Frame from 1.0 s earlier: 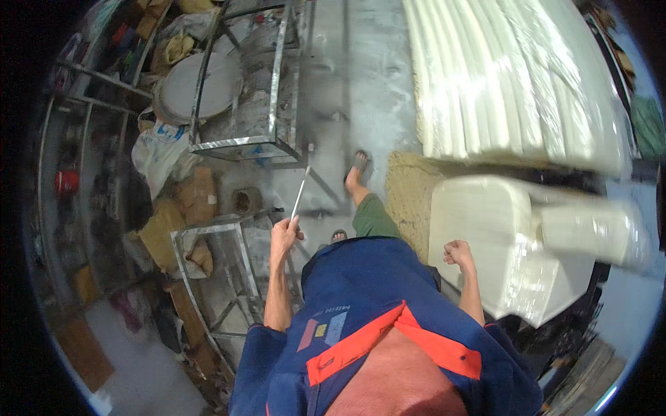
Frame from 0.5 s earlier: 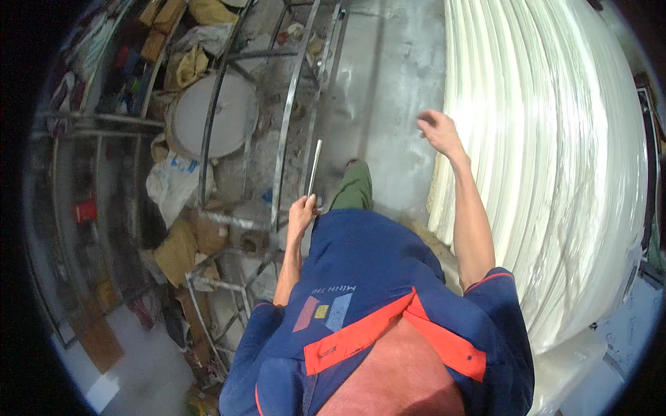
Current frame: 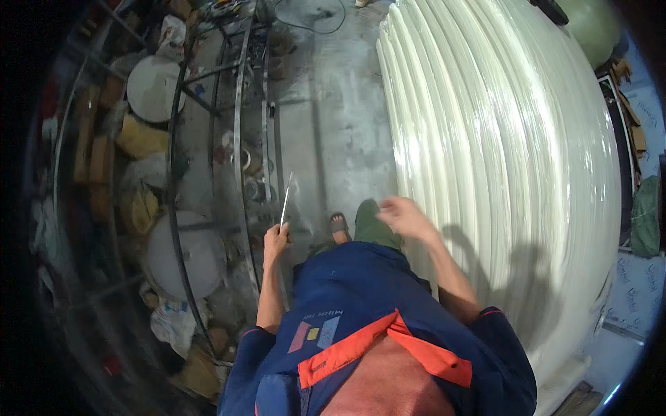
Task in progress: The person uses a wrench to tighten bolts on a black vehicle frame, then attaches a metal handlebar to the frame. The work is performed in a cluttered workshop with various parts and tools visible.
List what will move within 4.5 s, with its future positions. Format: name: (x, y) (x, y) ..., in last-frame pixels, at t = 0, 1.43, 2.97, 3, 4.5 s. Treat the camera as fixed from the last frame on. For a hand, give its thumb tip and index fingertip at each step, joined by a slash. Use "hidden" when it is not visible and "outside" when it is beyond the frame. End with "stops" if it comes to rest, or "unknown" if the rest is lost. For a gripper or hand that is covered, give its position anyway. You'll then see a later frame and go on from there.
bent chrome metal tube: (283, 216) outside outside outside hidden
left hand: (287, 225)/(288, 234) outside outside outside outside
right hand: (379, 219)/(380, 211) outside outside outside outside

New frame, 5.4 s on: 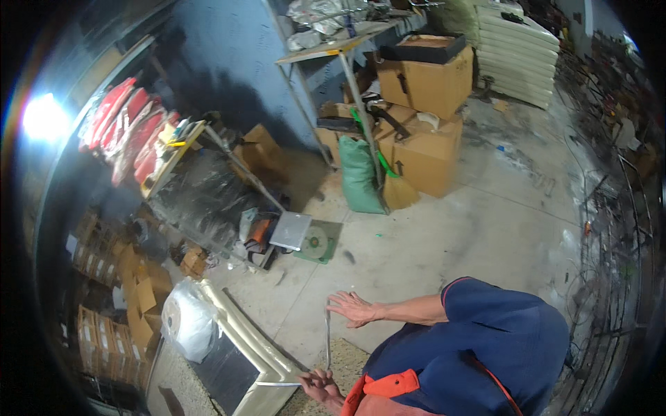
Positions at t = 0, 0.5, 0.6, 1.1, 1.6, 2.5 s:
bent chrome metal tube: (329, 362) (382, 265) (393, 246) (433, 118) (439, 53) (428, 42)
left hand: (294, 380)/(309, 379) (358, 221)/(369, 240) (375, 192)/(382, 215) (442, 79)/(438, 77) (472, 53)/(467, 49) (486, 81)/(486, 83)
right hand: (350, 324)/(332, 307) (414, 251)/(409, 236) (422, 237)/(420, 223) (477, 132)/(482, 133) (481, 53)/(484, 53) (501, 70)/(501, 72)

